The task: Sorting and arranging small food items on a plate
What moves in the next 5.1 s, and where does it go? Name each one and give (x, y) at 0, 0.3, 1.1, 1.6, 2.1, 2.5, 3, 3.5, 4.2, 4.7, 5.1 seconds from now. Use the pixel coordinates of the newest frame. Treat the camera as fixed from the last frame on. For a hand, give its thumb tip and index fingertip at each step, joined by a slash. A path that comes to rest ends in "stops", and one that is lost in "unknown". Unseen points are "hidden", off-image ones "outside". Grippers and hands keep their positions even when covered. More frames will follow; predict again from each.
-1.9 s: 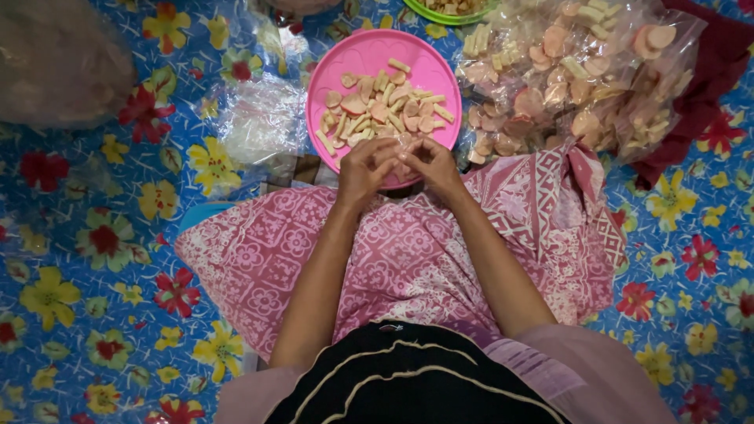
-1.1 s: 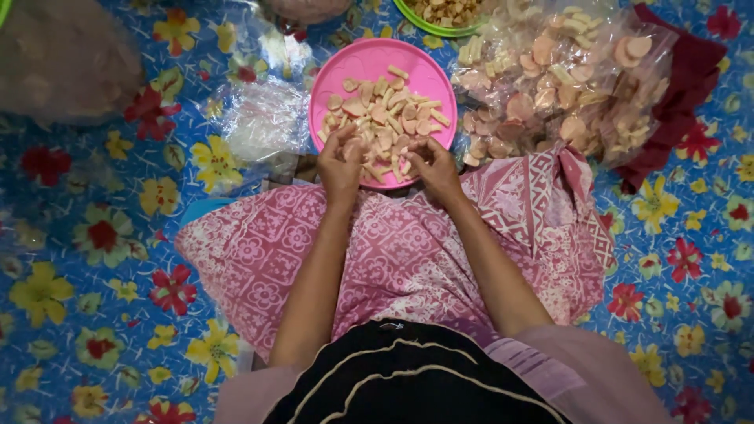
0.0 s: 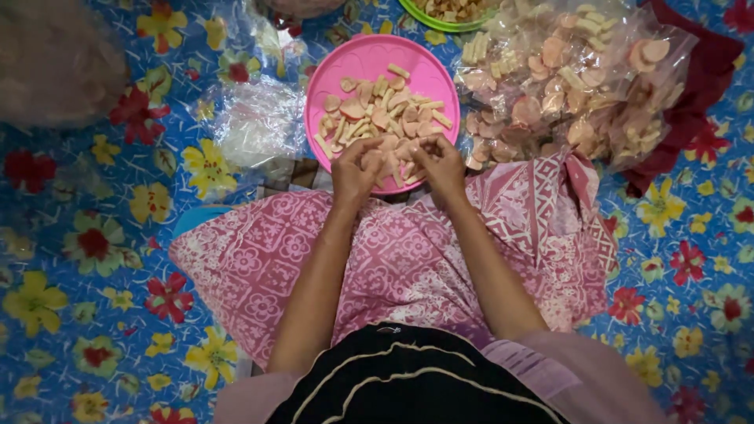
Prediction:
small clear plastic snack bag: (390, 159) (394, 161) (392, 163) (390, 169) (385, 171) (393, 175) (393, 177) (394, 177) (392, 170) (390, 160) (459, 59)
left hand: (381, 155)/(381, 136) (383, 163)/(386, 142) (393, 164)/(383, 139) (389, 163)/(383, 147) (380, 151)/(375, 142) (383, 158)/(381, 154) (395, 177)/(395, 166) (392, 182)/(384, 175) (385, 161)/(381, 162) (365, 146)/(366, 141) (362, 154)/(367, 147)
right hand: (413, 149)/(420, 141) (407, 153)/(413, 144) (403, 165)/(404, 146) (394, 167)/(396, 155) (392, 170)/(393, 164) (399, 163)/(399, 163) (405, 158)/(404, 163) (404, 158)/(404, 160) (396, 157)/(397, 156) (408, 158)/(406, 149) (476, 63)/(482, 49)

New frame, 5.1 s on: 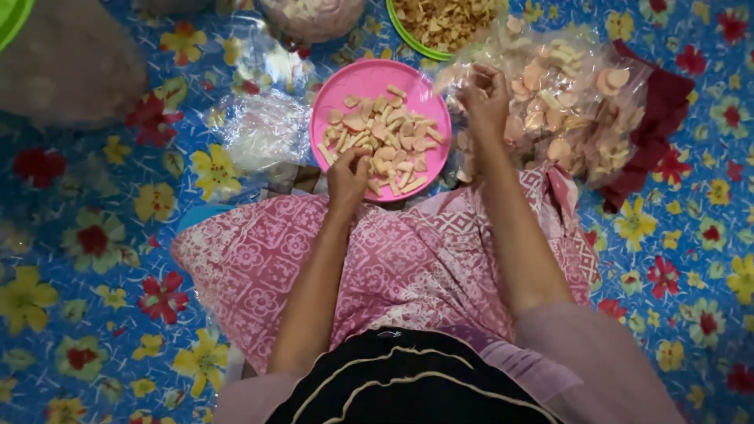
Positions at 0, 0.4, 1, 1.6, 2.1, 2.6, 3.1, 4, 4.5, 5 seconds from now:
small clear plastic snack bag: (452, 80) (438, 72) stops
small clear plastic snack bag: hidden hidden (263, 137) (326, 134) (386, 163) (395, 173) (393, 172) (394, 162) (397, 167) (395, 171)
left hand: (364, 159)/(369, 153) (372, 166)/(374, 154) (291, 154)/(260, 136) (320, 137)/(310, 116) (374, 154)/(367, 144) (394, 168)/(390, 161) (397, 172)/(395, 169) (401, 165)/(395, 162) (388, 165)/(383, 163) (382, 168)/(386, 156)
right hand: (468, 80)/(473, 68) (430, 141)/(432, 132) (416, 157)/(415, 150) (407, 156)/(405, 149) (398, 167)/(399, 163) (399, 171)/(403, 168) (394, 178)/(397, 175) (397, 174)/(397, 170) (403, 168)/(407, 162) (412, 176)/(403, 169)

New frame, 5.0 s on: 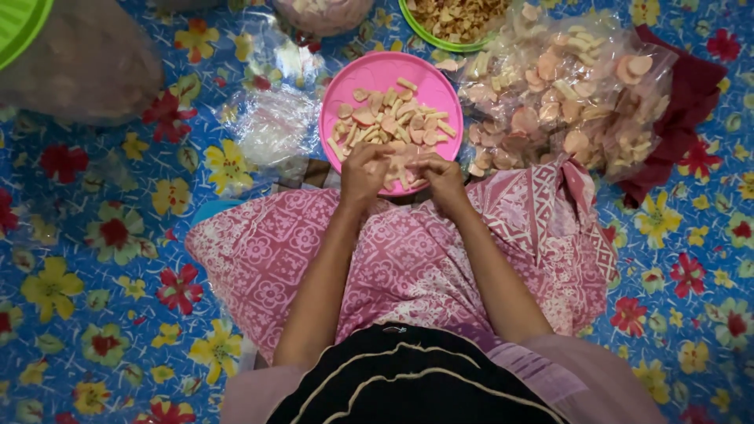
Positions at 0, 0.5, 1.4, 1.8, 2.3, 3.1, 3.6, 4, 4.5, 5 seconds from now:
small clear plastic snack bag: (403, 165) (408, 162) (396, 149) (401, 158) (405, 167) (405, 162) (398, 159) (402, 160) (405, 168) (403, 168)
left hand: (389, 163)/(393, 151) (411, 172)/(402, 145) (390, 149)/(381, 131) (392, 160)/(388, 139) (400, 169)/(398, 149) (398, 166)/(397, 145) (396, 164)/(393, 142) (397, 163)/(393, 141) (401, 171)/(398, 148) (404, 171)/(398, 141)
right hand: (420, 171)/(411, 163) (418, 172)/(410, 167) (413, 158)/(415, 143) (421, 147)/(428, 142) (411, 161)/(417, 154) (416, 152)/(417, 144) (431, 148)/(431, 130) (421, 146)/(426, 138) (407, 165)/(412, 154) (407, 169)/(412, 153)

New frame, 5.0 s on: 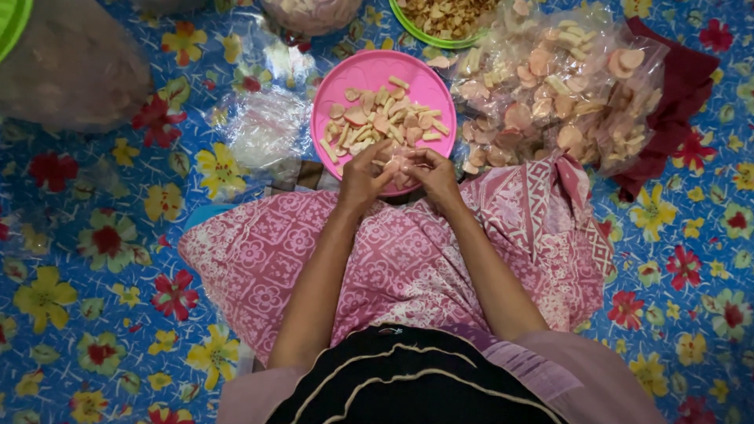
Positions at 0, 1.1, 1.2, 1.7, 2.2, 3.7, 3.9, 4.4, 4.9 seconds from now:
small clear plastic snack bag: (398, 167) (395, 156) (394, 156) (396, 164) (396, 173) (393, 172) (394, 171) (430, 83) (441, 50)
left hand: (400, 170)/(393, 141) (400, 157)/(378, 116) (406, 159)/(382, 117) (392, 160)/(374, 120) (389, 162)/(389, 159) (387, 154)/(382, 157) (387, 155)/(381, 158) (362, 145)/(360, 135) (374, 151)/(375, 141)
right hand: (403, 168)/(407, 152) (410, 147)/(413, 145) (405, 147)/(408, 144) (399, 165)/(408, 145) (400, 173)/(405, 153) (397, 163)/(399, 159) (398, 166)/(401, 165) (437, 100)/(439, 90) (440, 126)/(442, 115)

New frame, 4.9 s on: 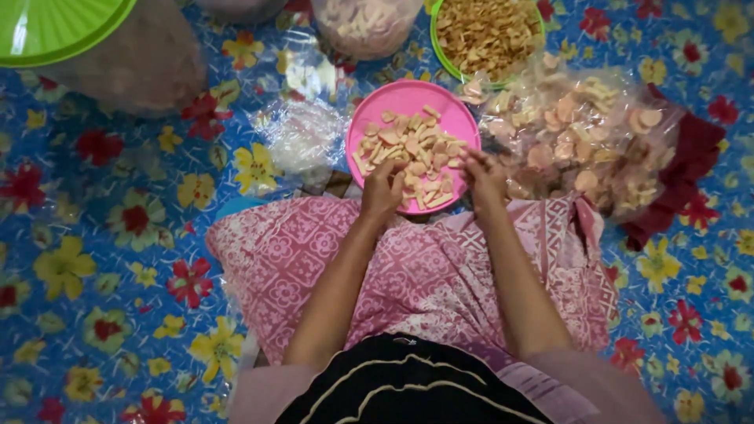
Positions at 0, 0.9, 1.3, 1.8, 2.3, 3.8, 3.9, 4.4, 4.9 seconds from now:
small clear plastic snack bag: hidden hidden (283, 130) (295, 133) (417, 191) (434, 165) (431, 172) (429, 181) (429, 185)
left hand: (403, 173)/(406, 164) (297, 152)/(293, 151) (284, 141)/(282, 140) (274, 117)/(286, 125) (413, 178)/(410, 172) (430, 179)/(431, 166) (433, 180)/(432, 170) (436, 185)/(431, 175) (433, 187)/(435, 177)
right hand: (465, 158)/(468, 149) (444, 173)/(444, 165) (442, 173)/(443, 165) (444, 174)/(443, 166) (434, 180)/(428, 174) (431, 183)/(433, 176) (428, 187)/(431, 181) (422, 196)/(423, 189) (430, 183)/(433, 178)

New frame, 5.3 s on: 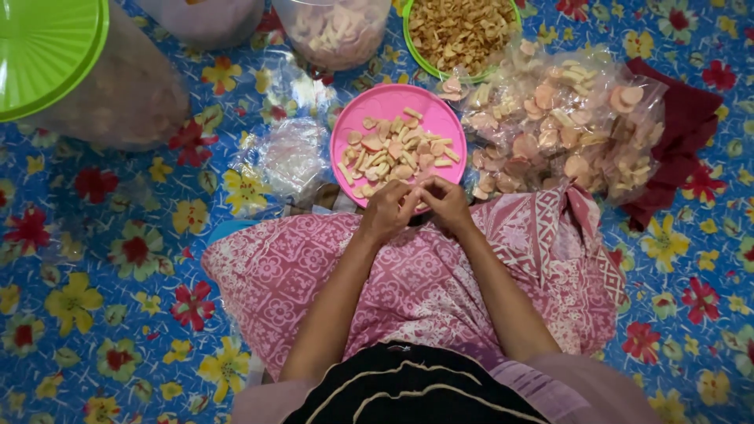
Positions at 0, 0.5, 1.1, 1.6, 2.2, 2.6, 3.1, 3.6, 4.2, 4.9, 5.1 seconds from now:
small clear plastic snack bag: (416, 188) (414, 190) (410, 186) (413, 187) (416, 194) (408, 181) (399, 176) (404, 176) (412, 189) stops
left hand: (421, 192)/(418, 190) (416, 185)/(417, 182) (407, 182)/(404, 182) (399, 180)/(399, 162) (419, 200)/(414, 177) (400, 180)/(394, 166) (393, 171)/(384, 159) (397, 176)/(388, 162) (405, 188)/(402, 174) (411, 195)/(410, 175) (411, 192)/(409, 171)
right hand: (418, 191)/(418, 186) (416, 193)/(413, 190) (420, 188)/(410, 185) (429, 184)/(425, 183) (427, 206)/(412, 193) (434, 180)/(425, 167) (430, 166)/(429, 152) (427, 177)/(429, 160) (423, 181)/(424, 173) (415, 185)/(413, 180) (413, 187)/(413, 178)

